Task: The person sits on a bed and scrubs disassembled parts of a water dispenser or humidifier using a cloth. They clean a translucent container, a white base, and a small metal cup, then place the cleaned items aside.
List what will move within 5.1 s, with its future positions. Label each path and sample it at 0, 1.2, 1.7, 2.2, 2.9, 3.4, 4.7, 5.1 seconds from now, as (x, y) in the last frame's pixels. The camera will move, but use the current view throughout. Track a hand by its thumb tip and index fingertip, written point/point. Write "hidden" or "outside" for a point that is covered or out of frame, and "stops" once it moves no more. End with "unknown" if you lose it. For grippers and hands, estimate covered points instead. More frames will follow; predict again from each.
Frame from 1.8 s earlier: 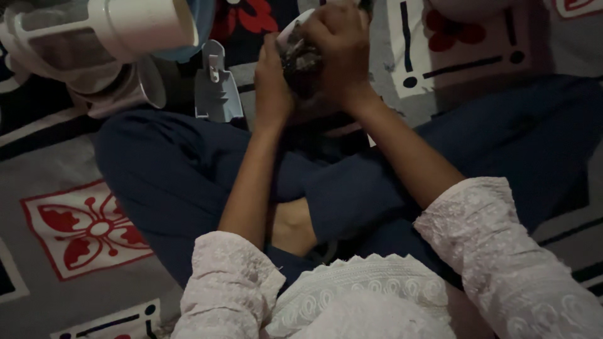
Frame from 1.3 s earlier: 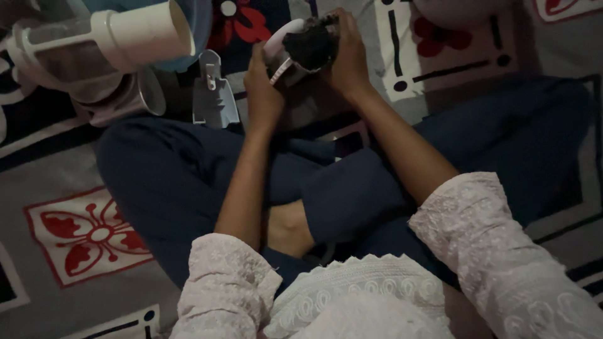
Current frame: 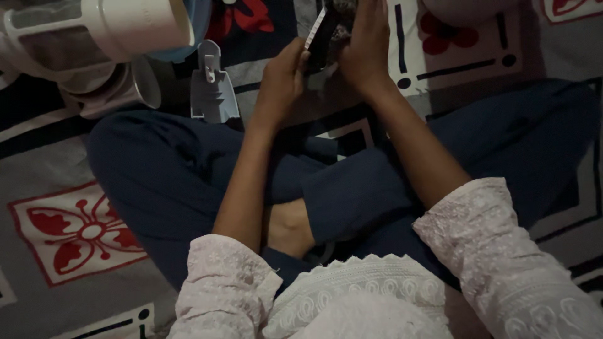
dark patterned cloth: (332, 28) (308, 26) (337, 33) (270, 54) (327, 31) (290, 55) (278, 57) (285, 50)
white round plastic lid: (315, 32) (295, 68) (317, 52) (282, 16) (309, 58) (295, 21) (288, 16) hidden
left hand: (305, 52)/(307, 43) (289, 39)/(295, 43) (321, 66)/(315, 68) (264, 41)/(278, 50) (290, 48)/(291, 66) (281, 48)/(285, 52) (273, 65)/(287, 49) (277, 59)/(287, 39)
right hand: (347, 26)/outside (311, 32)/outside (341, 19)/(345, 3) (284, 70)/(271, 38) (320, 22)/(318, 17) (287, 67)/(299, 45) (282, 70)/(283, 40) (287, 57)/(288, 24)

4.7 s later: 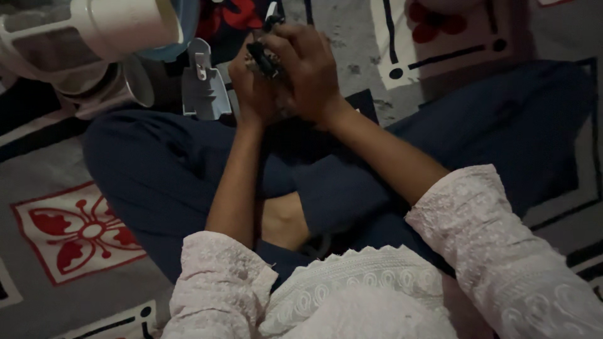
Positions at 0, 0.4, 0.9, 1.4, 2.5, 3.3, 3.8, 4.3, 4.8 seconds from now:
dark patterned cloth: (264, 57) (271, 49) (268, 52) (339, 26) (308, 31) (292, 41) (284, 57) (289, 49) (292, 42)
white round plastic lid: (272, 13) hidden hidden hidden hidden (354, 29) stops
pale blue-grey plastic cover: (204, 87) (204, 87) (204, 87) (196, 94) (273, 70) hidden hidden (289, 81) (294, 78)
left hand: (259, 65)/(274, 48) (263, 59)/(274, 37) (252, 44)/(247, 23) (256, 63)/(229, 40) (285, 75)/(260, 38) (271, 72)/(253, 20) (284, 69)/(264, 36) (297, 65)/(273, 38) (292, 78)/(278, 42)
right hand: (269, 69)/(268, 38) (274, 56)/(272, 22) (278, 74)/(271, 19) (350, 8)/(358, 3) (297, 65)/(296, 25) (285, 79)/(273, 62) (293, 68)/(292, 33) (303, 57)/(297, 28) (305, 52)/(300, 20)

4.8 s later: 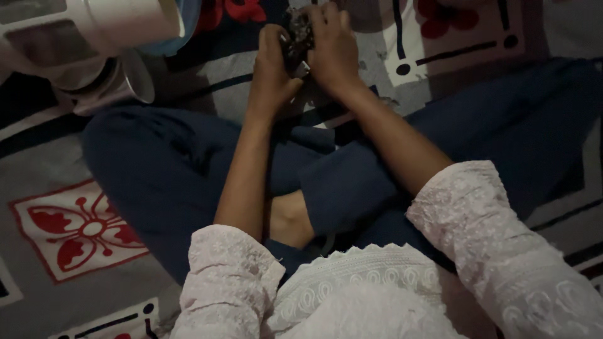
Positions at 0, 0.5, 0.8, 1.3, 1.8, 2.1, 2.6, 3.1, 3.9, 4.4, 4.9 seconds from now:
dark patterned cloth: (298, 33) (291, 42) (302, 33) (294, 36) (289, 38) (302, 30) (301, 34) (286, 36) (289, 41) (278, 29) (286, 27)
pale blue-grey plastic cover: (301, 69) (292, 70) (294, 62) (295, 68) (287, 68) (290, 63) (288, 63) (283, 67) (281, 61) (280, 57) (275, 49)
left hand: (297, 70)/(284, 33) (296, 58)/(278, 31) (310, 56)/(282, 32) (309, 64)/(277, 26) (298, 56)/(275, 24) (306, 56)/(280, 16) (304, 60)/(276, 19) (295, 58)/(270, 13) (304, 61)/(278, 14) (294, 50)/(270, 16) (299, 50)/(269, 7)
right hand: (311, 44)/(306, 10) (293, 58)/(291, 29) (317, 39)/(311, 15) (313, 55)/(304, 15) (296, 50)/(288, 21) (324, 36)/(318, 13) (318, 40)/(314, 14) (287, 51)/(283, 23) (303, 49)/(296, 17) (297, 42)/(293, 7) (318, 35)/(319, 6)

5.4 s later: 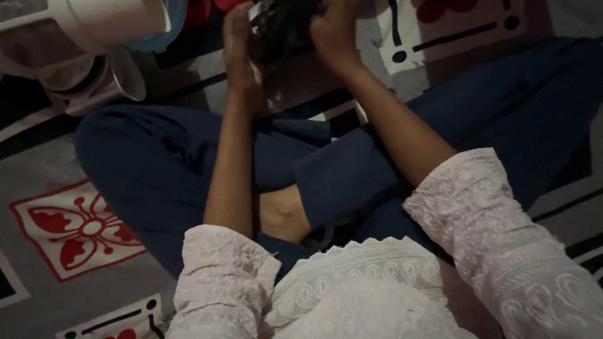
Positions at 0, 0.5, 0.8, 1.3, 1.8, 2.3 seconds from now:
dark patterned cloth: (285, 26) (252, 23) (253, 29) (272, 12) (245, 33) (287, 26)
pale blue-grey plastic cover: (255, 28) (264, 35) (268, 39) (275, 45) (272, 41) (269, 36)
left hand: (250, 23)/(250, 5) (293, 50)/(273, 22) (293, 63)/(283, 30) (294, 66)/(256, 30) (278, 40)/(271, 27) (288, 53)/(257, 20)
right hand: (322, 16)/(321, 6) (269, 40)/(264, 16) (274, 32)/(267, 15) (295, 10)/(298, 0) (260, 45)/(252, 13) (291, 9)/outside

